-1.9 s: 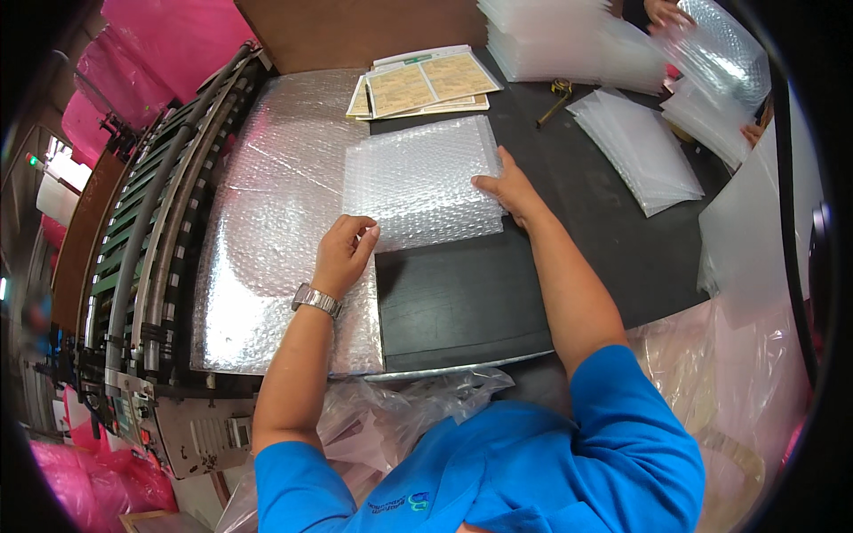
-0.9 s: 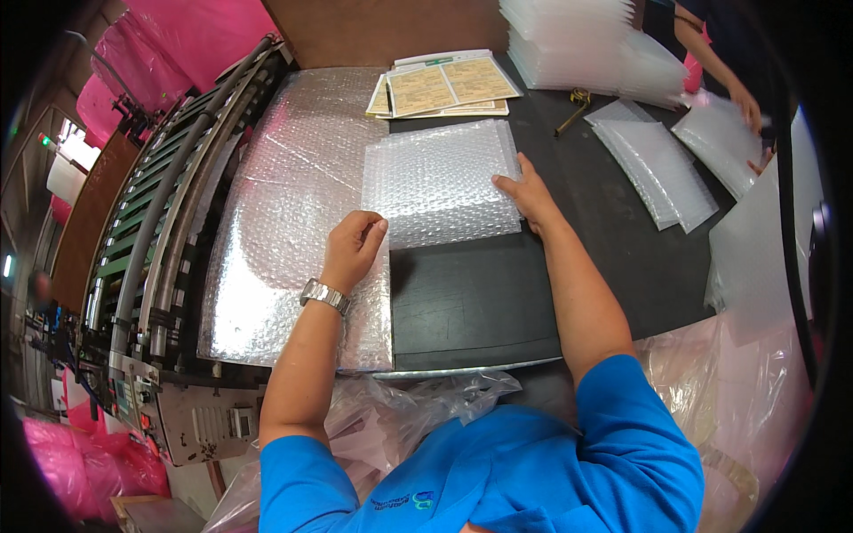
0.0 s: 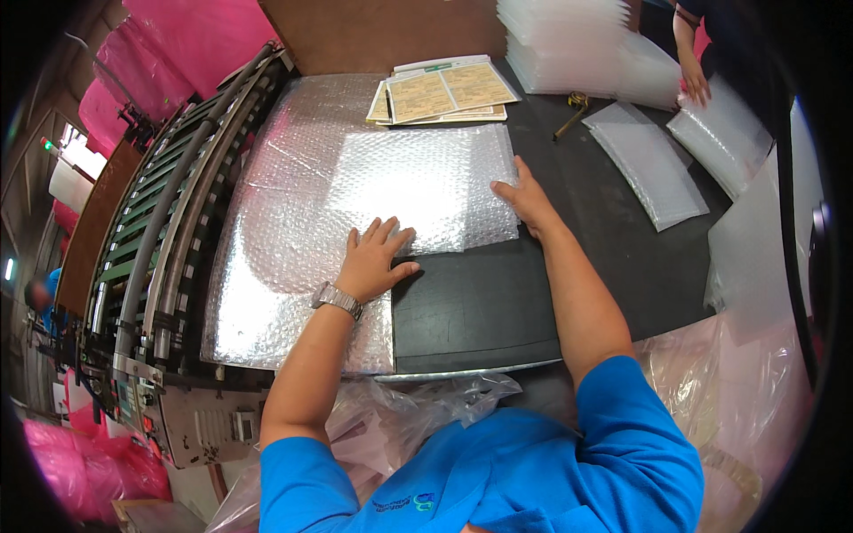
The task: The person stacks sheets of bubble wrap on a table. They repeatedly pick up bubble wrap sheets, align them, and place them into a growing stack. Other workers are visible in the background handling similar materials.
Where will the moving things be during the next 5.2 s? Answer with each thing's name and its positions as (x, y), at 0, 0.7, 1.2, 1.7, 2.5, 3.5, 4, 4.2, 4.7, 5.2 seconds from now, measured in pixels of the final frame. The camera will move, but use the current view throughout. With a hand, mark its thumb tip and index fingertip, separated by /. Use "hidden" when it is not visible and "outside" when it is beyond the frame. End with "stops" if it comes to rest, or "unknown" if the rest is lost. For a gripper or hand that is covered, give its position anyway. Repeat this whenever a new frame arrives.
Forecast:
left hand: (414, 266)/(406, 230) (387, 230)/(380, 212) (385, 228)/(380, 216) (385, 229)/(380, 216) (385, 229)/(381, 218) (405, 262)/(408, 232) (432, 268)/(430, 232) (422, 256)/(420, 225) (404, 237)/(402, 226) (401, 238)/(401, 226)

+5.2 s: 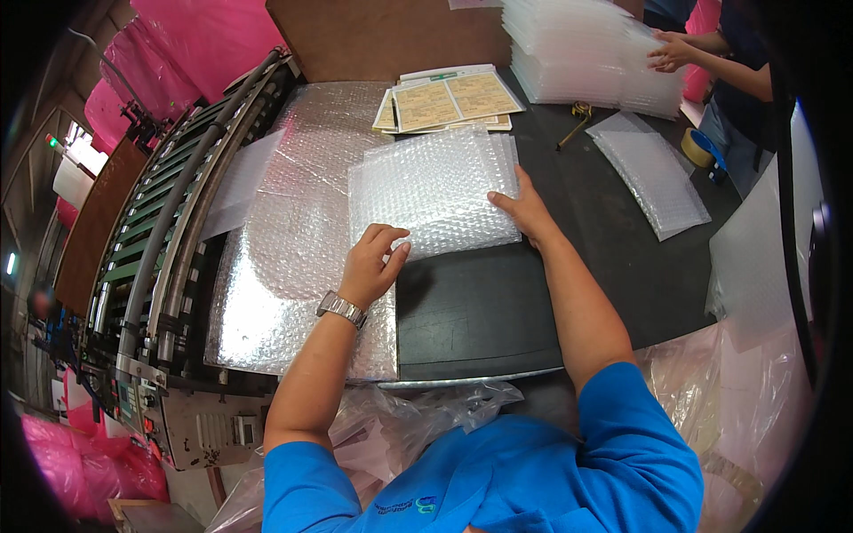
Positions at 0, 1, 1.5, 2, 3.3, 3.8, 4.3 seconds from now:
stack of bubble wrap sheets: (436, 193) (461, 206) (470, 221) (487, 233) (465, 235) (405, 206) (428, 226)
left hand: (406, 247)/(406, 235) (457, 293)/(453, 255) (394, 298)/(346, 240) (425, 294)/(399, 262) (435, 304)/(392, 267) (396, 300)/(341, 286) (398, 306)/(336, 289)
right hand: (489, 196)/(516, 170) (509, 203)/(503, 193) (562, 269)/(554, 208) (558, 271)/(554, 227) (525, 255)/(523, 198) (529, 231)/(526, 204) (523, 235)/(521, 210)

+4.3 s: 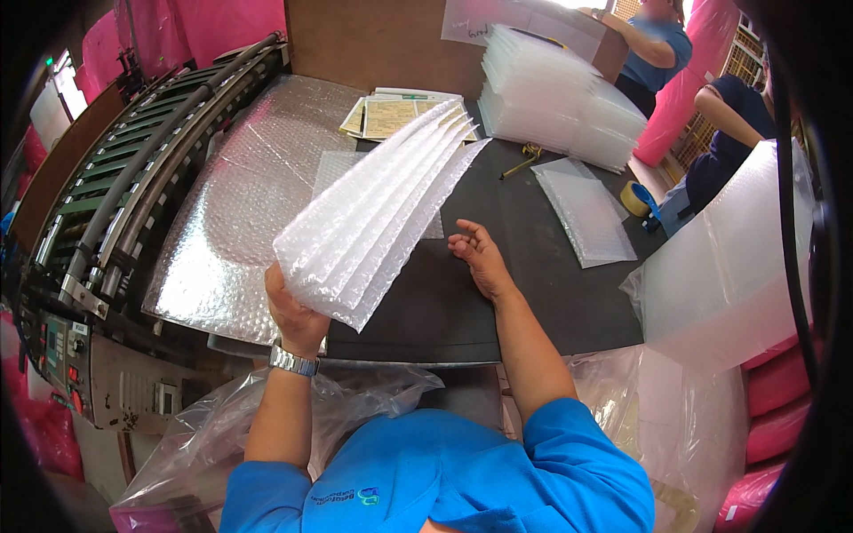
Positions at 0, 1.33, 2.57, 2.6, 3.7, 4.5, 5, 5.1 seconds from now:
stack of bubble wrap sheets: (376, 216) (350, 202) (518, 200) (536, 191) (586, 222) (614, 452) hidden hidden
single bubble wrap sheet: hidden hidden (290, 332) (286, 374) (282, 441) (312, 422) (342, 402) (341, 403)
left hand: (336, 284)/(284, 257) (328, 281)/(282, 258) (219, 347)/(235, 322) (213, 366)/(234, 339) (262, 462)/(263, 460) (303, 428)/(309, 420) (329, 431)/(332, 423) (327, 428)/(325, 423)
right hand: (457, 242)/(459, 224) (454, 207)/(464, 173) (566, 220)/(567, 210) (586, 216)/(586, 209) (633, 240)/(628, 231) (614, 473)/(610, 485) (611, 293)/(604, 281) (551, 257)/(543, 245)

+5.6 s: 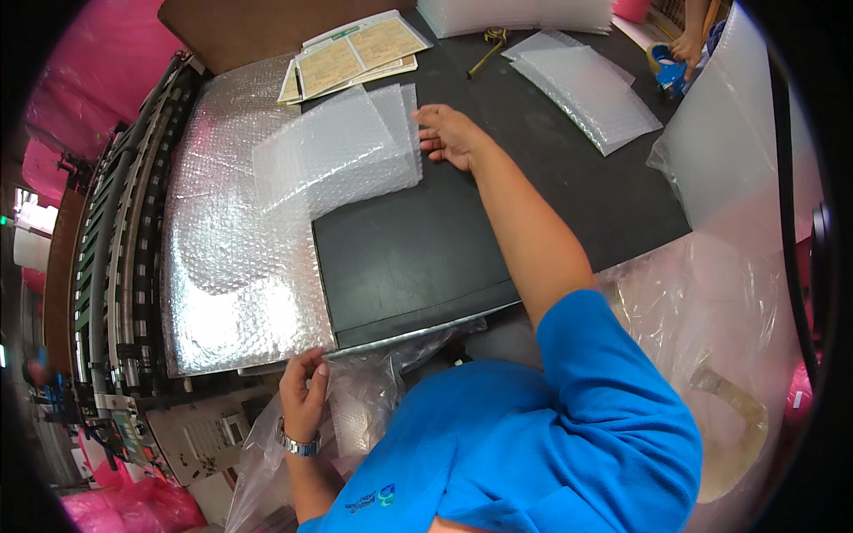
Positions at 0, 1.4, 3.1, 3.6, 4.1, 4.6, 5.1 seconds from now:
left hand: (323, 367)/(319, 353) (332, 315)/(331, 308) stops

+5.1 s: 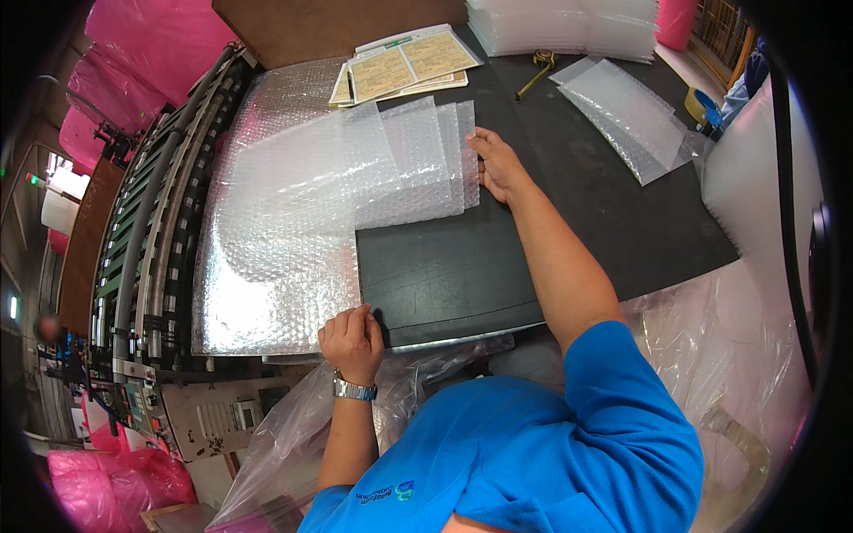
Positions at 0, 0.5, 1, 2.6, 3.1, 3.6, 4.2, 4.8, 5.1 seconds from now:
stack of bubble wrap sheets: (376, 167) (373, 165) (373, 165) (372, 165) (366, 166) (368, 169) (386, 129) (439, 182) (432, 183)
right hand: (468, 137)/(467, 133) (468, 138)/(467, 134) (467, 138)/(467, 134) (468, 137)/(467, 133) (466, 140)/(468, 133) (465, 160)/(462, 132) (485, 160)/(487, 103) (522, 218)/(518, 158) (517, 222)/(513, 159)

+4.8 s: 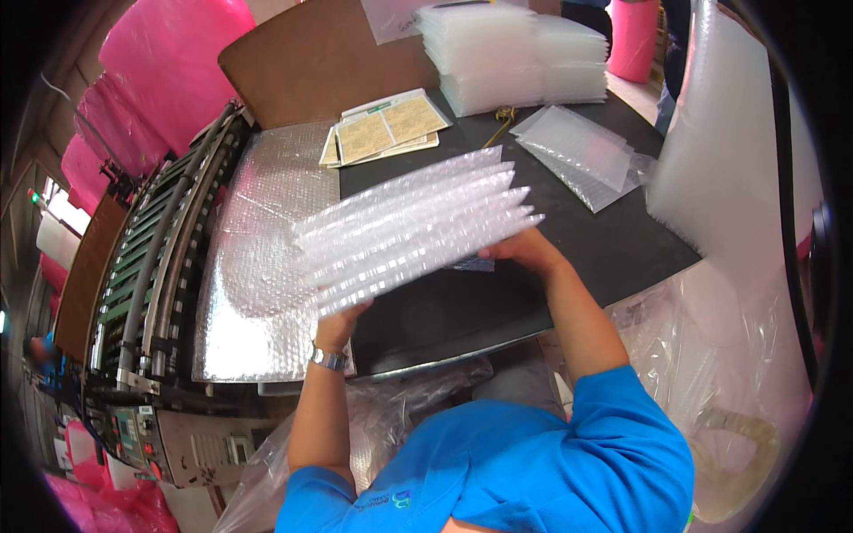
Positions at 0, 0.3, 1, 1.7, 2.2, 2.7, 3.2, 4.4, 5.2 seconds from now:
stack of bubble wrap sheets: (413, 229) (407, 229) (383, 224) (338, 219) (337, 238) (295, 235) (309, 227) (678, 363) hidden
few loose bubble wrap sheets: hidden hidden (395, 206) (395, 206) (395, 206) (395, 206) (395, 206) (395, 206) (364, 209)
left hand: (369, 296)/(351, 272) (367, 293)/(348, 273) (348, 294)/(306, 261) (341, 302)/(300, 295) (323, 319)/(280, 310) (274, 294)/(294, 275) (293, 289)/(317, 268) (428, 339)/(422, 316) (433, 344)/(429, 326)
right hand: (484, 253)/(479, 205) (479, 255)/(473, 205) (462, 204)/(478, 95) (449, 238)/(457, 206) (449, 253)/(447, 231) (451, 254)/(448, 232) (453, 247)/(444, 222) (712, 366)/(719, 377) (415, 208)/(431, 174)

